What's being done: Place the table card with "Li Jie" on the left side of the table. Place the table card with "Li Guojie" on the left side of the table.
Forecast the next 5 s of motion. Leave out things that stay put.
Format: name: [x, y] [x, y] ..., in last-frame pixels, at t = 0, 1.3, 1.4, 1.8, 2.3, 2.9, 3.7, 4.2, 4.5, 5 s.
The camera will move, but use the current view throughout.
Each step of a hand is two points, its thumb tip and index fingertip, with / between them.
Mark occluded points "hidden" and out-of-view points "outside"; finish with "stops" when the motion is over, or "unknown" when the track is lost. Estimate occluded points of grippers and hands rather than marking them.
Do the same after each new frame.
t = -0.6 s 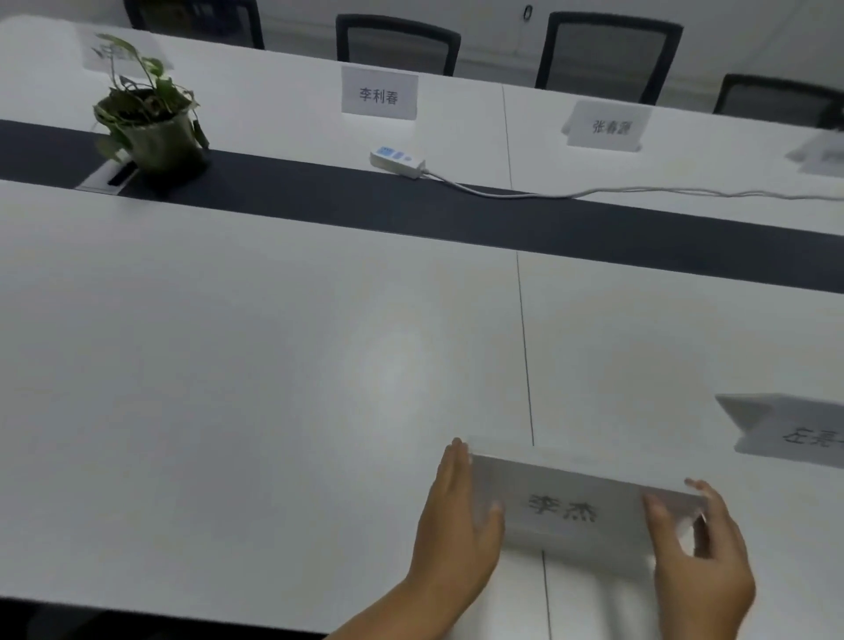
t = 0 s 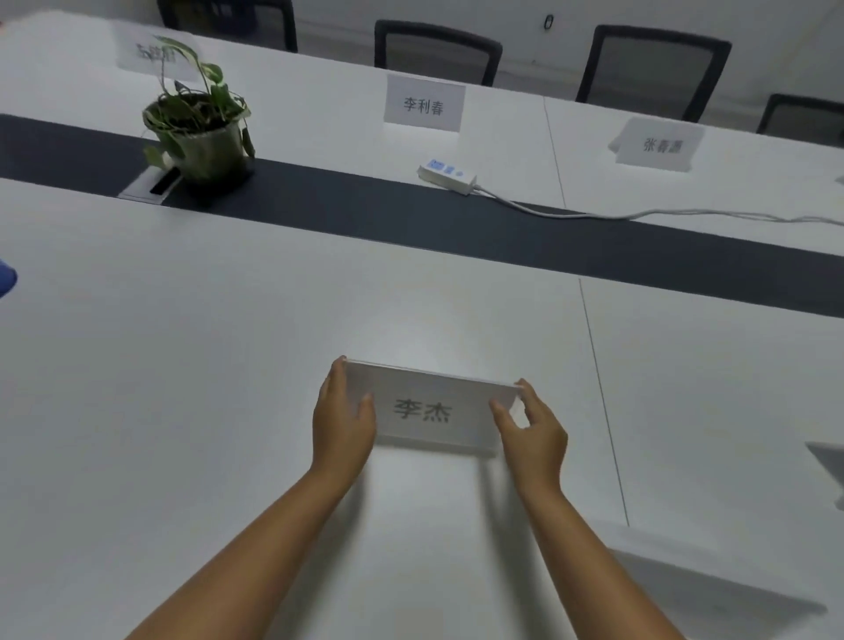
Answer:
table card reading 李杰 (Li Jie): [427, 409] [430, 380] [430, 380] [430, 380] [430, 380] [430, 380] [430, 380] hidden hidden hidden
table card reading 李国杰 (Li Guojie): [699, 591] [699, 591] [699, 591] [699, 591] [700, 607] [670, 591] hidden outside outside outside
left hand: [366, 391]/[345, 353] [402, 428]/[385, 382] [414, 447]/[404, 403] [609, 578]/[582, 515] [597, 556]/[599, 527] [551, 567]/[542, 515] unknown
right hand: [492, 401]/[514, 377] [600, 458]/[609, 433] [649, 496]/[654, 470] [775, 610]/[798, 575] [776, 614]/[781, 576] [733, 578]/[746, 539] outside outside outside outside

